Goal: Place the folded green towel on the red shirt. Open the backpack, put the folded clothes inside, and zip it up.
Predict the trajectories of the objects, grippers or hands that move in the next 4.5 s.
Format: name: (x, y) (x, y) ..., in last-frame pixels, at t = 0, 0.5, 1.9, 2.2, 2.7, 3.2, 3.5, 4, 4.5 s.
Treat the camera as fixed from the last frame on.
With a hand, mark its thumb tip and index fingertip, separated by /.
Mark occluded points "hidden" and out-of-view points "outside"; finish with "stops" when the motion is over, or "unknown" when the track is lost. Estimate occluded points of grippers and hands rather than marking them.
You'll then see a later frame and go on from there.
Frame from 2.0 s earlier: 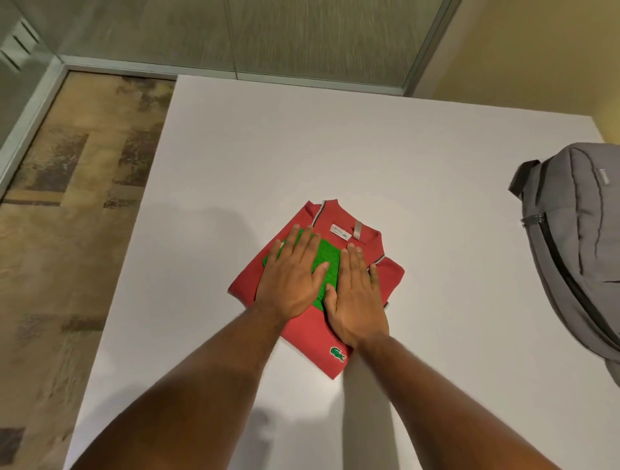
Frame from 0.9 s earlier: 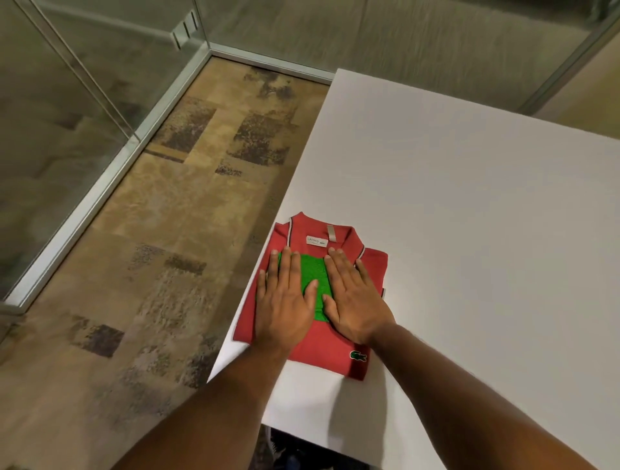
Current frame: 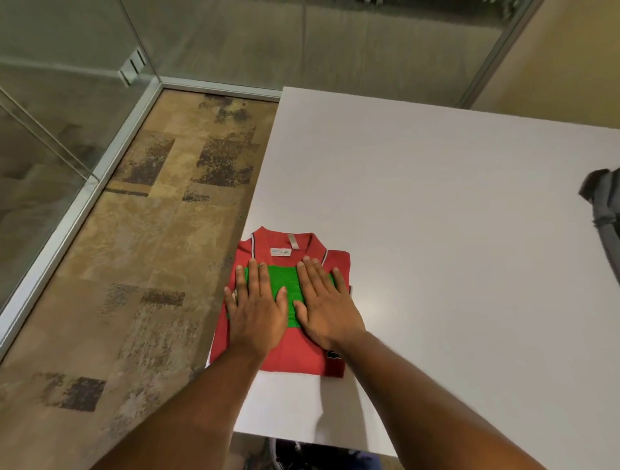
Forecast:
folded green towel: (286, 296) (269, 295) stops
gray backpack: (606, 213) (606, 213) (606, 213) (606, 213) (606, 213) outside outside outside outside
left hand: (282, 288)/(260, 265) (315, 284)/(307, 252) (602, 284)/(580, 256) outside outside outside outside outside (583, 299)/(582, 267)
right hand: (297, 298)/(302, 264) (330, 289)/(339, 260) outside outside outside outside outside outside (601, 306)/outside

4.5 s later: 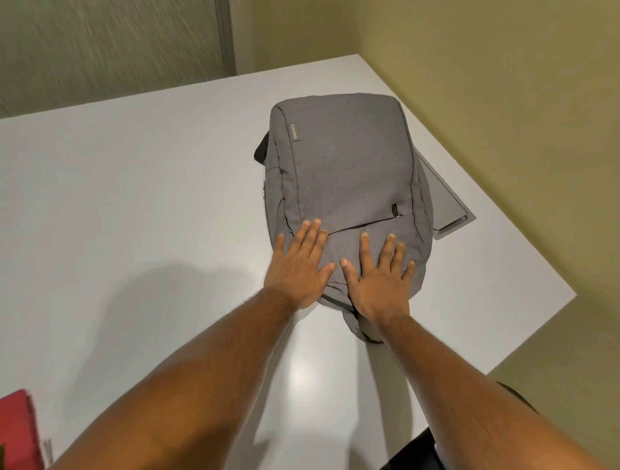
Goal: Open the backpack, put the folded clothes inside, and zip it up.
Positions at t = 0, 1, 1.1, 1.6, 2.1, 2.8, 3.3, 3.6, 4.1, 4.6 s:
gray backpack: (347, 199) (215, 273) (201, 284) (177, 310) (179, 306) (164, 316) (151, 326) (151, 326) (151, 326) (138, 297)
left hand: (333, 260)/(324, 226) (185, 384)/(169, 336) (168, 405)/(151, 354) (148, 437)/(125, 384) (151, 435)/(124, 384) (30, 409)/(14, 367) (33, 361)/(51, 344) (31, 365)/(48, 351) (2, 376)/(22, 371) (30, 418)/(34, 403)
right hand: (348, 259)/(370, 233) (200, 385)/(232, 330) (183, 402)/(216, 345) (165, 431)/(199, 367) (172, 425)/(201, 368) (95, 419)/(99, 356) (65, 411)/(75, 327) (68, 409)/(80, 328) (69, 410)/(82, 330) (70, 374)/(74, 294)

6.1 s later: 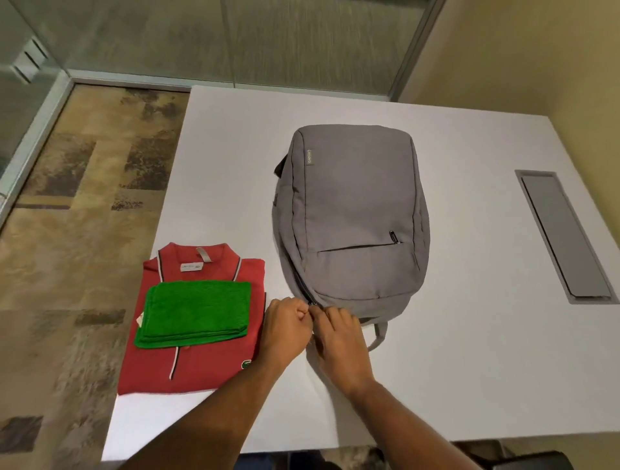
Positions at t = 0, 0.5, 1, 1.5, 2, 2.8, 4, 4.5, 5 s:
left hand: (300, 317)/(300, 327) (314, 290)/(305, 300) (298, 296)/(295, 294) (349, 293)/(353, 282) (372, 302)/(374, 302) (370, 304)/(374, 302) (372, 304)/(374, 300) (325, 304)/(334, 296) (221, 292)/(196, 244)
right hand: (315, 331)/(309, 314) (318, 318)/(314, 314) (390, 336)/(382, 331) (397, 317)/(395, 322) (422, 299)/(417, 304) (440, 229)/(437, 228) (406, 232)/(417, 216) (343, 277)/(353, 264) (204, 295)/(228, 240)

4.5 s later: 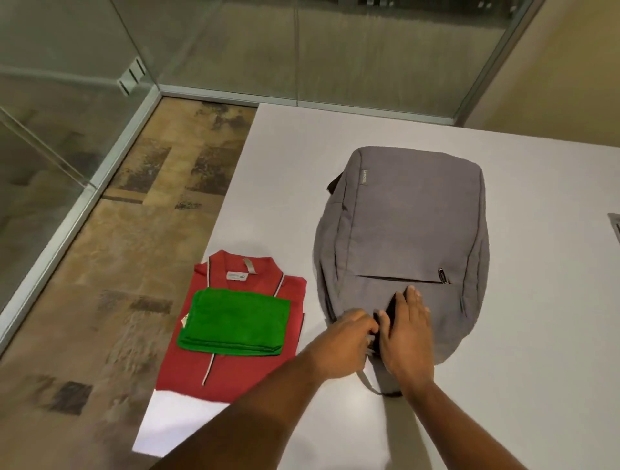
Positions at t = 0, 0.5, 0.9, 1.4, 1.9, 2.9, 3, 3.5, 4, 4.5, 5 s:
red polo shirt: (235, 328) (235, 328) (236, 332) (235, 333) (250, 355) (360, 411) (373, 418) (380, 421) (377, 419) (374, 414) (368, 406)
folded green towel: (235, 322) (235, 322) (234, 326) (233, 326) (252, 348) (351, 396) (363, 405) (371, 409) (369, 406) (367, 406) (362, 409)
gray backpack: (405, 252) (398, 251) (398, 251) (398, 251) (398, 251) (398, 244) (400, 242) (403, 243) (401, 241) (400, 238) (404, 246)
left hand: (364, 337)/(375, 329) (260, 305)/(244, 255) (246, 306)/(242, 260) (246, 307)/(245, 265) (262, 330)/(268, 288) (402, 341)/(399, 334) (409, 353)/(401, 337) (398, 318)/(417, 319) (400, 333)/(411, 324) (391, 321)/(444, 326) (437, 276)/(486, 284)
right hand: (387, 311)/(399, 297) (245, 307)/(274, 254) (245, 321)/(259, 255) (245, 320)/(269, 282) (272, 329)/(281, 301) (399, 391)/(390, 371) (408, 391)/(402, 371) (413, 391)/(408, 364) (407, 391)/(407, 364) (407, 388)/(406, 365) (429, 396)/(415, 374)

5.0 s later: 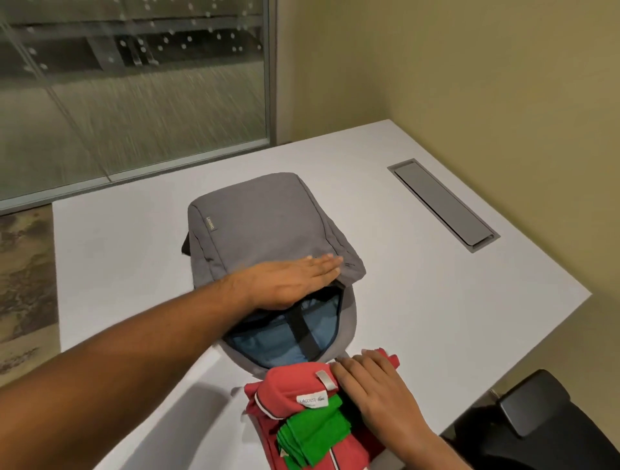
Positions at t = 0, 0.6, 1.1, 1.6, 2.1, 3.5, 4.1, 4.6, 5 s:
red polo shirt: (318, 422) (295, 345) (295, 304) (292, 288) (291, 288) hidden hidden hidden hidden
folded green towel: (315, 429) (298, 357) (293, 307) (281, 284) (282, 282) hidden hidden hidden hidden
gray backpack: (274, 266) (274, 258) (276, 252) (277, 245) (279, 239) (277, 266) stops
left hand: (307, 277)/(340, 263) (280, 207)/(315, 189) (252, 171)/(303, 151) (249, 161)/(298, 135) (252, 144)/(306, 115) (312, 322)/(322, 302) (328, 291)/(320, 256) (309, 289)/(283, 240) (309, 291)/(283, 241)
right hand: (354, 373)/(337, 364) (325, 306)/(308, 292) (315, 271)/(298, 258) (306, 270)/(293, 247) (284, 320)/(271, 253) (360, 314)/(362, 309) (367, 291)/(364, 304) (341, 245)/(332, 236) (333, 236)/(325, 223)

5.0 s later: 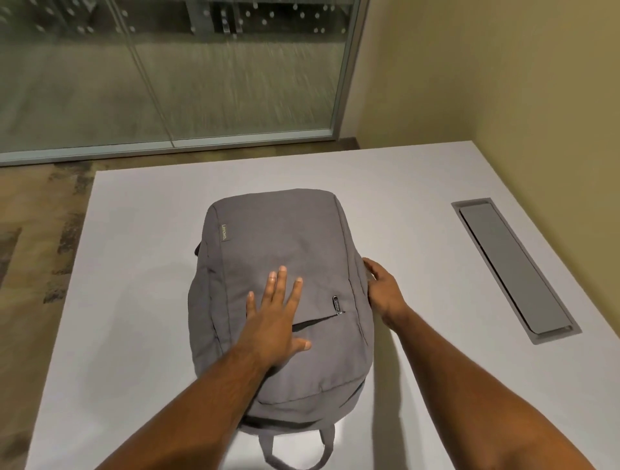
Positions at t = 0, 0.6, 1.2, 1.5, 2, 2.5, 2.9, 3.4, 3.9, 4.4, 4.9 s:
gray backpack: (281, 303) (282, 304) (281, 304) (281, 304) (280, 302) (273, 307) (268, 308) (267, 307) (270, 307) stops
left hand: (311, 342)/(297, 277) (311, 344)/(298, 276) (311, 344)/(297, 277) (311, 343)/(296, 278) (313, 343)/(296, 279) (305, 350)/(297, 298) (267, 414)/(267, 422) (275, 436)/(282, 440) (263, 447)/(266, 454) (191, 393)/(204, 378) (167, 318)/(180, 301)
right hand: (358, 280)/(354, 261) (362, 267)/(357, 266) (386, 295)/(378, 295) (394, 351)/(388, 348) (359, 427)/(354, 419) (269, 444)/(274, 447) (277, 446)/(277, 444) (277, 452)/(283, 434) (300, 450)/(288, 430) (325, 454)/(304, 440) (309, 448)/(303, 441)

